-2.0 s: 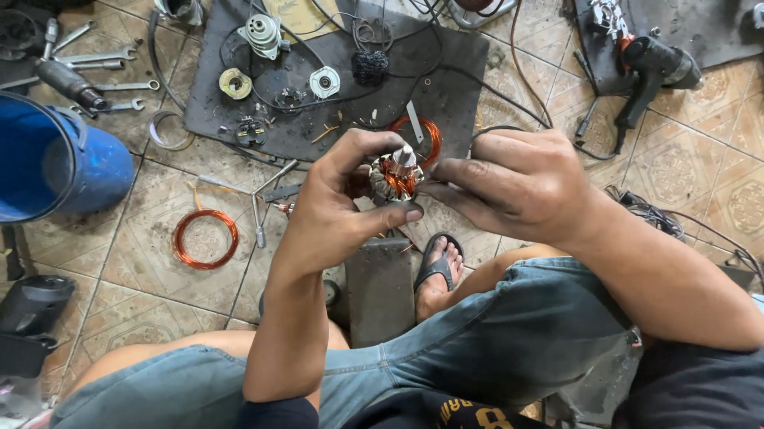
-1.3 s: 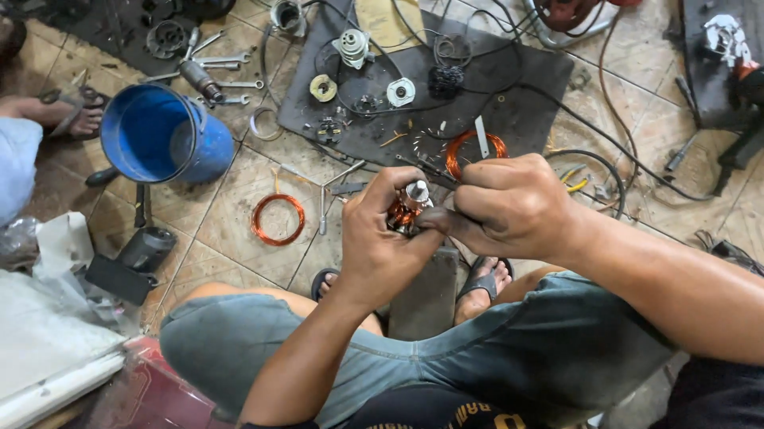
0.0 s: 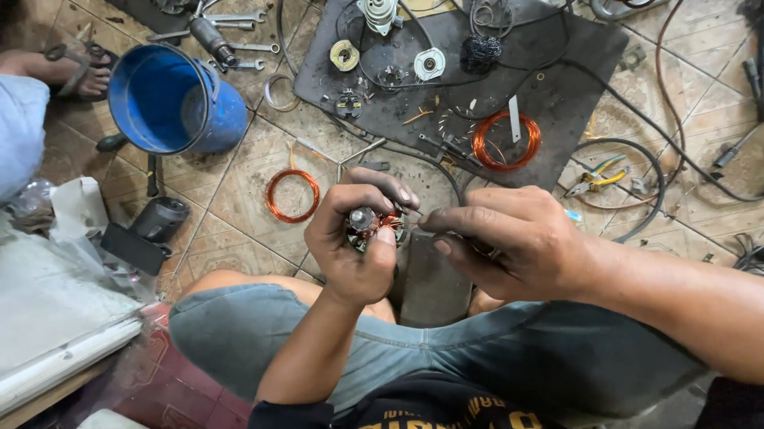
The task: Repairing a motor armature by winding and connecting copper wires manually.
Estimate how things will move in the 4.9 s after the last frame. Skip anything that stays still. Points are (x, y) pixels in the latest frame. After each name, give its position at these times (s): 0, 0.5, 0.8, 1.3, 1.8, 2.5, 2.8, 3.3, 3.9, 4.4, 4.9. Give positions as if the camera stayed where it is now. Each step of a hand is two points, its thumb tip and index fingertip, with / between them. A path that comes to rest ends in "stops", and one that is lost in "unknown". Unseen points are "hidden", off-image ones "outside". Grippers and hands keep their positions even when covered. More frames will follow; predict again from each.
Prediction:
motor armature with copper windings: (372, 226) (377, 238) (374, 239) (369, 240) (360, 221) (404, 154) (398, 154) (409, 159) (414, 186) (412, 197) (417, 229)
strand of copper wire: (411, 214) (411, 239) (404, 243) (419, 230) (421, 212) (424, 188) (416, 185) (427, 174) (442, 159) hidden hidden
left hand: (384, 232)/(385, 208) (392, 248)/(384, 237) (387, 249)/(374, 237) (362, 249)/(351, 233) (345, 221)/(338, 205) (397, 173)/(375, 129) (401, 157)/(374, 127) (433, 162)/(404, 133) (432, 229)/(420, 161) (413, 226)/(423, 171) (420, 249)/(432, 211)
right hand: (445, 243)/(430, 227) (447, 254)/(427, 241) (445, 262)/(425, 246) (434, 269)/(405, 256) (416, 257)/(403, 241) (448, 198)/(431, 189) (443, 181)/(444, 171) (458, 166)/(487, 181) (438, 189)/(439, 183) (445, 206)/(454, 197) (449, 220)/(510, 231)

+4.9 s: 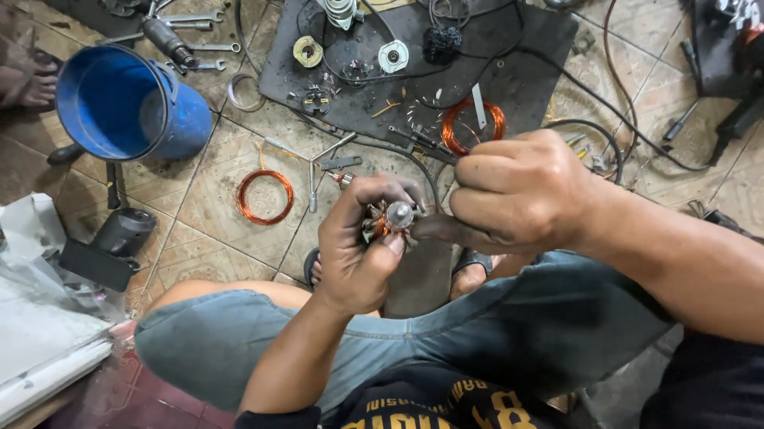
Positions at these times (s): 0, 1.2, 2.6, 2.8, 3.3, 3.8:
motor armature with copper windings: (392, 222) (370, 210) (366, 237) stops
left hand: (396, 242)/(405, 201) (366, 209)/(366, 189) (367, 250)/(359, 239) (364, 249)/(353, 238) (355, 248)/(341, 234) (358, 250)/(344, 236)
right hand: (424, 210)/(486, 216) (416, 224)/(421, 214) (434, 250)/(417, 244) (430, 250)/(412, 242) (416, 256)/(405, 246) (418, 262)/(396, 242)

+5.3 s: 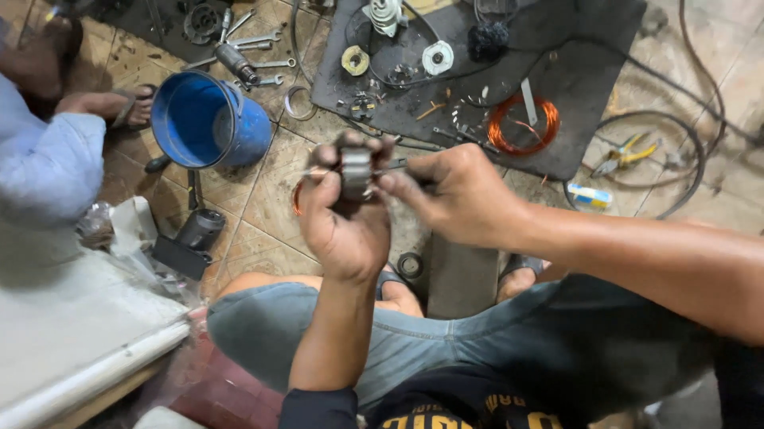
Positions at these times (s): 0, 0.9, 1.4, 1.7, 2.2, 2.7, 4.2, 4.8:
motor armature with copper windings: (355, 173) (363, 149) (377, 144) (389, 146) (398, 152) (405, 159) (394, 206) (390, 213)
left hand: (335, 180)/(333, 162) (405, 164)/(350, 122) (407, 150)/(374, 118) (394, 145)/(386, 116) (387, 140)/(398, 129) (403, 149)/(410, 130) (400, 222)/(415, 191) (423, 212)/(409, 197)
right hand: (391, 184)/(418, 206) (438, 159)/(418, 143) (446, 150)/(431, 149) (438, 152)/(423, 148) (433, 145)/(435, 143) (415, 143)/(436, 141) (444, 186)/(493, 181) (430, 191)/(471, 186)

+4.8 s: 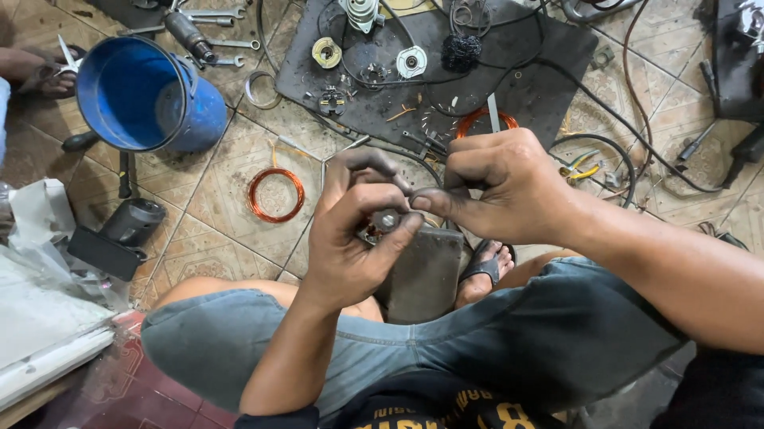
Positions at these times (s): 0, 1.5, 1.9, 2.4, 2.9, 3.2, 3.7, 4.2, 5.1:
motor armature with copper windings: (384, 222) (366, 252) (346, 217) (384, 148) (388, 154) (398, 159) (412, 176) (412, 174) (346, 164)
strand of copper wire: hidden hidden hidden hidden hidden (422, 172) (439, 149) (438, 172) (409, 194)
left hand: (417, 223)/(407, 207) (368, 267)/(340, 253) (328, 218)/(313, 199) (372, 172)/(363, 139) (399, 162)/(367, 127) (418, 173)/(383, 128) (424, 223)/(407, 151) (420, 207)/(408, 147) (323, 161)/(330, 129)
right hand: (423, 202)/(465, 201) (390, 254)/(377, 256) (373, 226)/(410, 267) (410, 184)/(447, 198) (429, 188)/(457, 192) (439, 176)/(471, 180) (450, 177)/(448, 166) (442, 175)/(442, 166) (450, 213)/(450, 202)

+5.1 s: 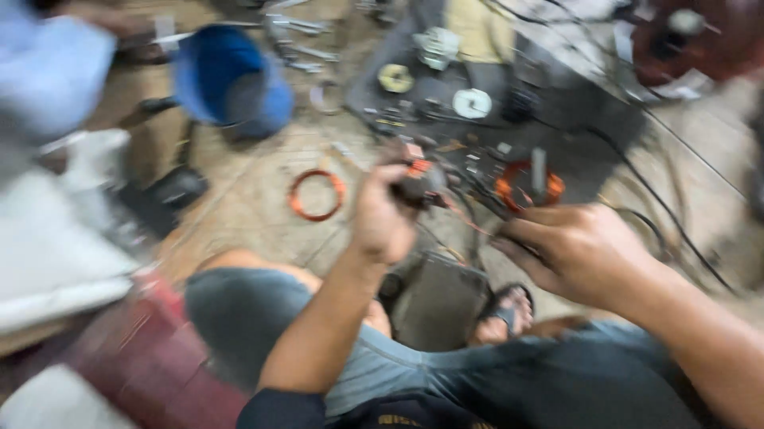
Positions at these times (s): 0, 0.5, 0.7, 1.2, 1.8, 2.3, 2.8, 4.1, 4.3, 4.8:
motor armature with copper windings: (419, 182) (414, 200) (413, 224) (478, 224) (490, 213) (475, 213) (473, 218) (464, 222) (445, 216) (422, 203)
strand of copper wire: (470, 223) (499, 208) (484, 209) hidden hidden hidden hidden hidden hidden (534, 169)
left hand: (400, 175)/(413, 149) (409, 204)/(418, 172) (408, 235)/(426, 196) (469, 236)/(492, 198) (481, 214)/(498, 196) (472, 221)/(485, 201) (473, 226)/(486, 205) (468, 222)/(482, 218) (452, 210)/(464, 209) (419, 196)/(429, 179)
right hand: (507, 248)/(508, 238) (543, 213)/(544, 212) (529, 211)/(520, 208) (526, 223)/(521, 212) (526, 236)/(527, 201) (505, 228)/(502, 226) (508, 228)/(506, 225) (515, 219)/(539, 228) (566, 197)/(577, 197) (576, 173)/(589, 166)

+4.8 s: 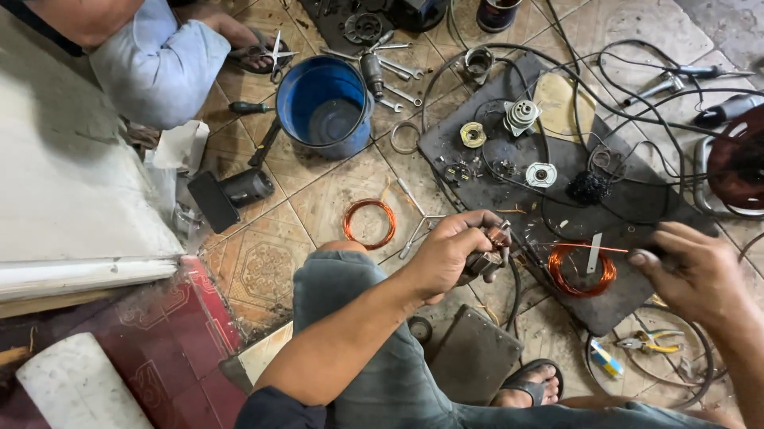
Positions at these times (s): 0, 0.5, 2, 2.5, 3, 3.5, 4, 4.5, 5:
motor armature with copper windings: (488, 251) (479, 246) (496, 251) (491, 247) (494, 249) (492, 239) (491, 253) (474, 252) (454, 228)
strand of copper wire: (591, 247) hidden hidden hidden hidden hidden hidden (512, 250) (488, 221)
left hand: (485, 245)/(501, 232) (471, 234)/(491, 217) (499, 245)/(509, 250) (497, 257)/(506, 249) (505, 261)/(509, 247) (497, 243)/(503, 235) (489, 254)/(504, 240) (467, 243)/(485, 219) (449, 212)/(459, 206)
right hand: (634, 261)/(648, 257) (546, 249)/(539, 211) (526, 260)/(526, 246) (524, 262)/(521, 248) (528, 262)/(527, 248) (527, 274)/(513, 252) (533, 292)/(507, 253) (564, 277)/(542, 248) (588, 240)/(590, 186)

